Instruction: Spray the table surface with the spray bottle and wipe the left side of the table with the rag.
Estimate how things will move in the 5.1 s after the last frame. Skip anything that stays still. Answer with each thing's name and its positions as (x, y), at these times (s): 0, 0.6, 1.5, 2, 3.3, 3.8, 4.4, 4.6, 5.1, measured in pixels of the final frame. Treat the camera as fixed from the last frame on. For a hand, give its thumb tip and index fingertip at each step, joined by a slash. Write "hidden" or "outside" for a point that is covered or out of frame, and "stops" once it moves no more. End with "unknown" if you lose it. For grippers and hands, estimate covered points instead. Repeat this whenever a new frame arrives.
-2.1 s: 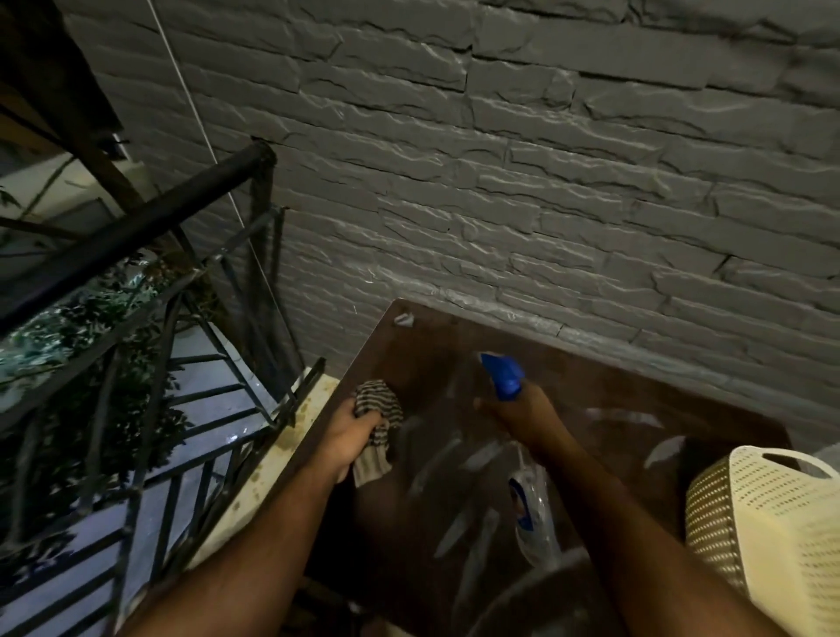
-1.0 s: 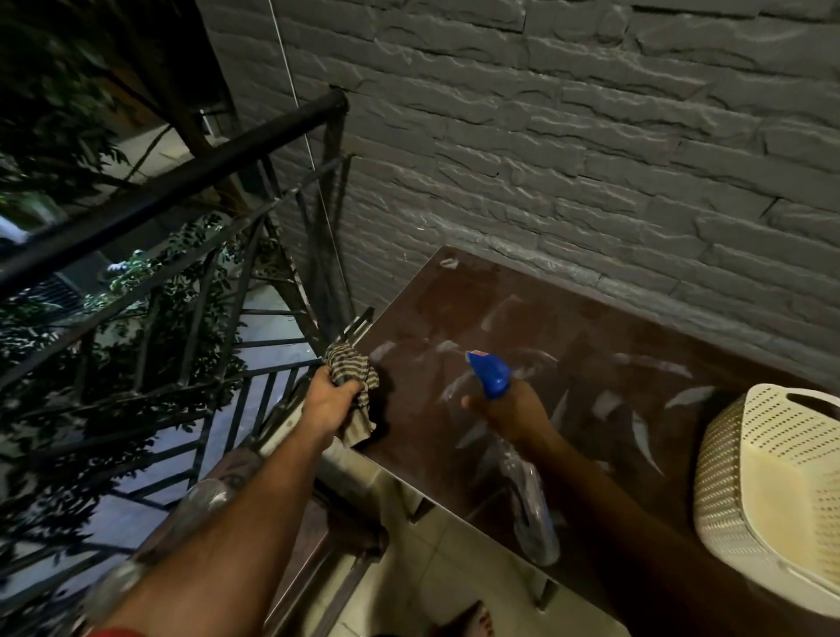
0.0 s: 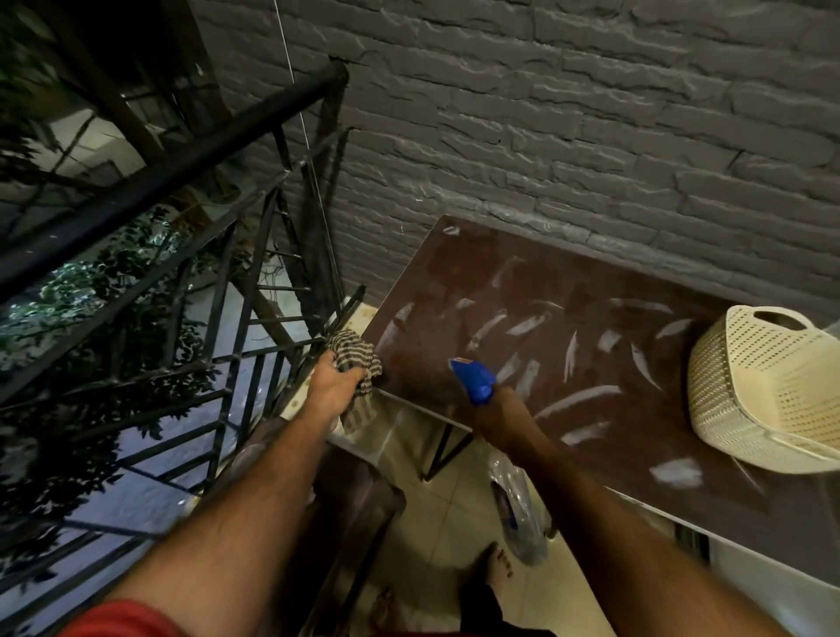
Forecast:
clear spray bottle with blue nozzle: (479, 390) (591, 301) (537, 224) (522, 210) (506, 218) (503, 221) (506, 237) stops
checkered rag: (356, 368) (398, 332) (434, 235) (442, 208) (454, 220) (462, 254) (450, 251) (463, 240) (465, 269)
left hand: (364, 368)/(345, 353) (409, 333)/(392, 318) (440, 234)/(434, 225) (440, 213)/(436, 205) (454, 234)/(456, 218) (467, 263)/(481, 254) (433, 261)/(446, 246) (455, 250)/(465, 237) (450, 277)/(462, 269)
right hand: (453, 412)/(459, 402) (552, 304)/(568, 309) (511, 219)/(522, 228) (501, 205)/(512, 222) (491, 209)/(495, 235) (486, 213)/(493, 234) (484, 233)/(491, 249) stops

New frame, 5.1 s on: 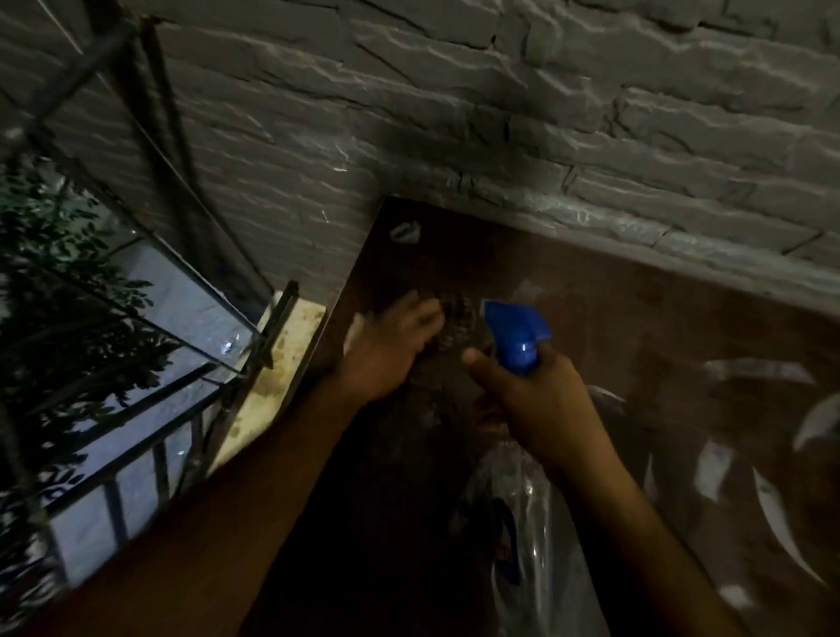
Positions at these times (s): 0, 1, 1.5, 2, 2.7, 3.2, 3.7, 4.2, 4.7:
clear spray bottle with blue nozzle: (517, 353) (525, 557) (542, 563) (476, 589) outside outside outside outside outside
checkered rag: (433, 322) (349, 340) (355, 340) (364, 336) (386, 489) (377, 517) (321, 467) (323, 551) outside
left hand: (405, 344)/(428, 320) (326, 359)/(336, 324) (324, 360)/(340, 327) (342, 355)/(361, 323) (358, 519)/(400, 493) (324, 531)/(359, 494) (284, 493)/(311, 455) (285, 605)/(321, 563) outside/(331, 631)
right hand: (464, 352)/(480, 367) (477, 590)/(498, 567) (481, 584)/(503, 568) (405, 605)/(436, 597) outside outside outside outside outside

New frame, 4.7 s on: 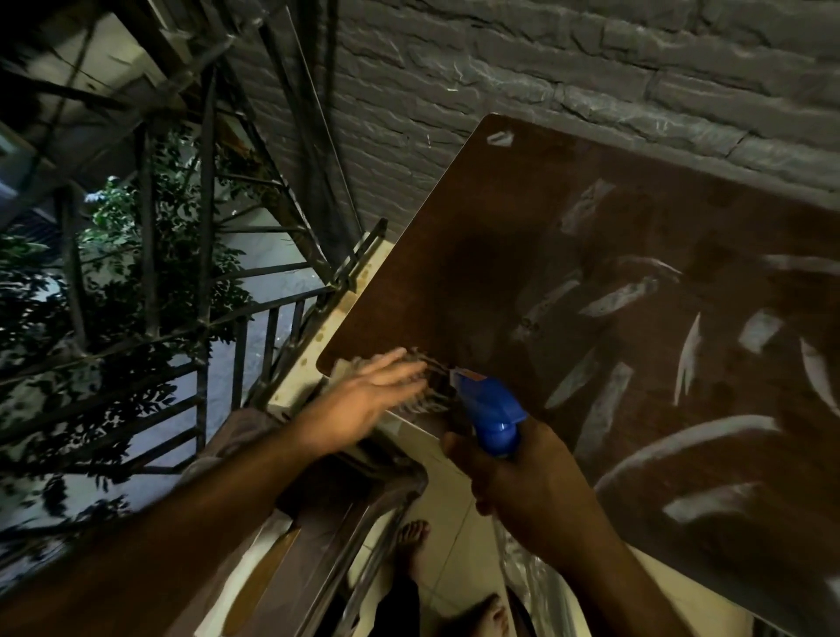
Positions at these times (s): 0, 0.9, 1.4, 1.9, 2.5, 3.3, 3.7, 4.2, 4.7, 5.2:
clear spray bottle with blue nozzle: (496, 432) (553, 405) (589, 368) (605, 319) (664, 300) (673, 215) (654, 183) (687, 146) (703, 191) (723, 163)
checkered rag: (420, 382) (454, 385) (460, 336) (470, 280) (498, 212) (491, 213) (564, 179) (541, 154) (524, 135) (585, 187)
left hand: (380, 394)/(420, 371) (407, 381)/(451, 357) (419, 346)/(460, 324) (433, 280)/(467, 252) (484, 224)/(503, 200) (465, 216)/(487, 192) (527, 197)/(554, 171) (517, 168)/(537, 145) (513, 146)/(522, 126) (563, 198)/(588, 183)
right hand: (444, 436)/(463, 431) (505, 399)/(516, 402) (538, 354)/(556, 371) (549, 302)/(566, 310) (618, 281)/(628, 297) (631, 189)/(639, 212) (615, 161)/(625, 182) (648, 139)/(660, 159) (658, 173)/(666, 201) (678, 147)/(682, 183)

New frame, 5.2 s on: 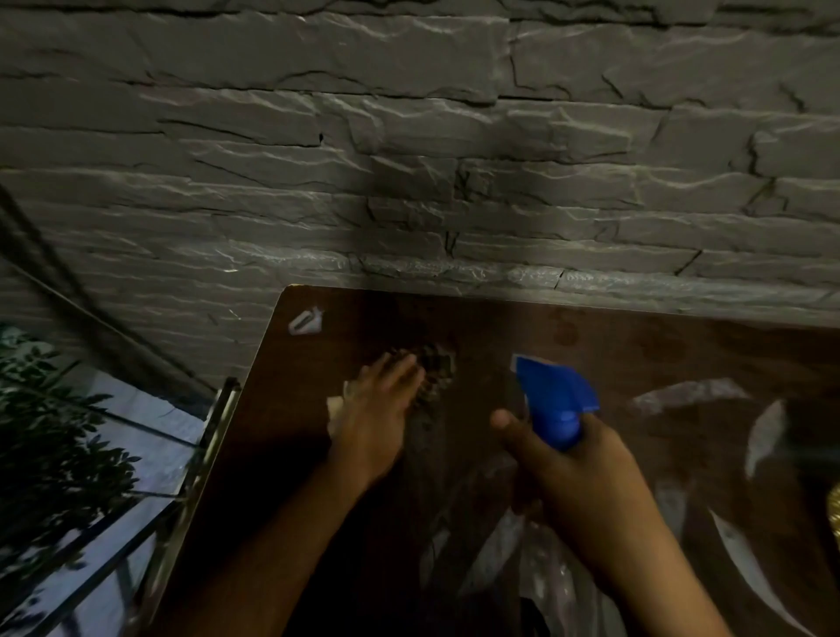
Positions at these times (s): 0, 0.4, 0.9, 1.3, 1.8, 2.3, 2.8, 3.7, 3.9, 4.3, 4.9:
clear spray bottle with blue nozzle: (556, 424) (565, 444) (561, 438) (559, 439) (551, 460) (566, 541) outside outside outside outside outside
checkered rag: (420, 373) (392, 306) (438, 321) (421, 313) (426, 365) (419, 415) (408, 373) (404, 366) (442, 537) (432, 506) (371, 612)
left hand: (399, 396)/(422, 365) (385, 329)/(396, 295) (419, 358)/(441, 329) (413, 350)/(433, 322) (398, 388)/(424, 356) (375, 438)/(404, 406) (385, 394)/(405, 361) (382, 401)/(405, 371) (381, 537)/(424, 509) (388, 549)/(419, 511) (326, 631)/(353, 578)
right hand: (493, 416)/(517, 446) (497, 434)/(523, 463) (496, 429)/(518, 454) (496, 432)/(517, 460) (493, 450)/(512, 475) (498, 531)/(522, 559) outside outside outside outside outside

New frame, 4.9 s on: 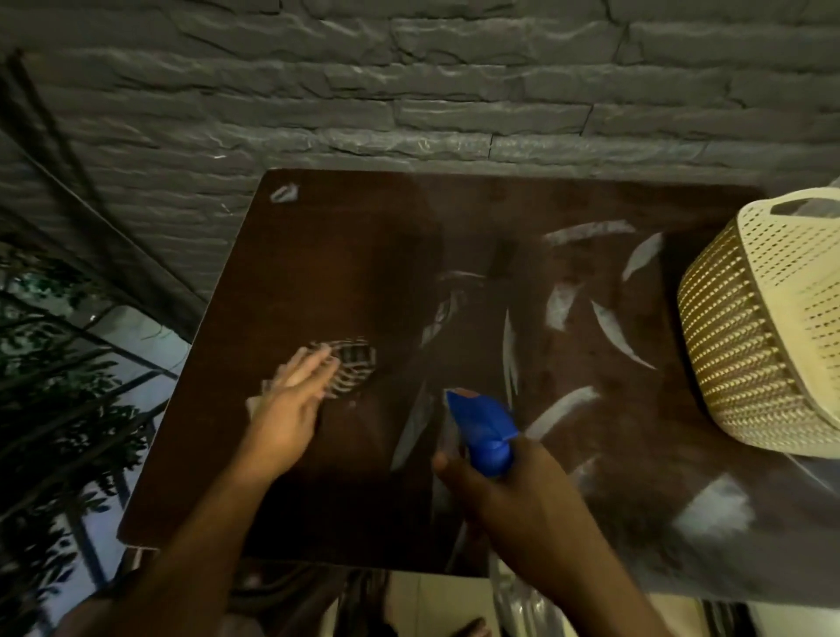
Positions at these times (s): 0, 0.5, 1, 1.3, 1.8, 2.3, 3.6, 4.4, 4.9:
clear spray bottle with blue nozzle: (490, 453) (446, 495) (418, 603) (449, 625) outside outside outside (457, 464) (548, 386)
checkered rag: (339, 366) (347, 332) (344, 314) (388, 431) (402, 420) (380, 452) (271, 384) (369, 364) (361, 298)
left hand: (306, 376)/(324, 342) (318, 342)/(340, 314) (326, 330)/(340, 302) (357, 448)/(386, 415) (355, 457)/(387, 420) (348, 475)/(378, 437) (251, 411)/(265, 372) (337, 357)/(360, 326) (341, 318)/(352, 286)
right hand: (432, 454)/(458, 466) (388, 486)/(414, 506) (353, 595)/(397, 604) (380, 610)/(424, 628) outside/(469, 636) outside outside (392, 445)/(429, 446) (487, 370)/(505, 366)

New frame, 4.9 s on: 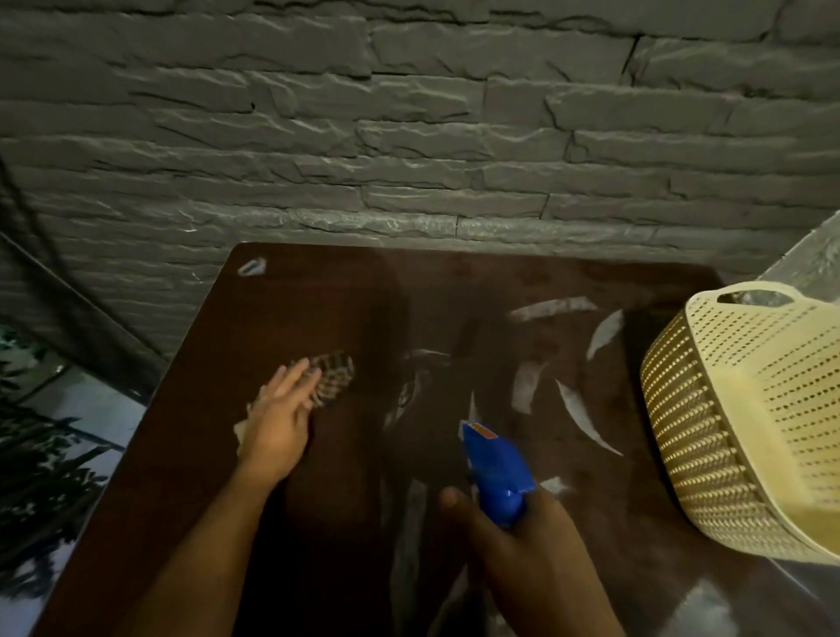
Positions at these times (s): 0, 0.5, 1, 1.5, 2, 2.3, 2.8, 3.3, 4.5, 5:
clear spray bottle with blue nozzle: (503, 500) (487, 412) (446, 297) (469, 253) (474, 307) (489, 322) (480, 327) (478, 321) (487, 390) (523, 435)
checkered rag: (322, 378) (326, 353) (318, 270) (335, 262) (338, 263) (389, 313) (362, 276) (391, 275) (378, 266) (388, 387)
left hand: (299, 401)/(312, 366) (289, 365)/(300, 332) (305, 289)/(313, 264) (323, 280)/(332, 254) (326, 281)/(334, 257) (361, 319)/(373, 289) (343, 298)/(351, 270) (372, 279)/(383, 258) (369, 279)/(376, 258) (357, 400)/(387, 374)
right hand: (437, 484)/(459, 473) (431, 392)/(453, 401) (407, 292)/(426, 315) (432, 253)/(451, 275) (433, 304)/(450, 327) (443, 313)/(470, 326) (430, 309)/(455, 315) (431, 310)/(454, 322) (441, 379)/(464, 396) (459, 419)/(486, 431)

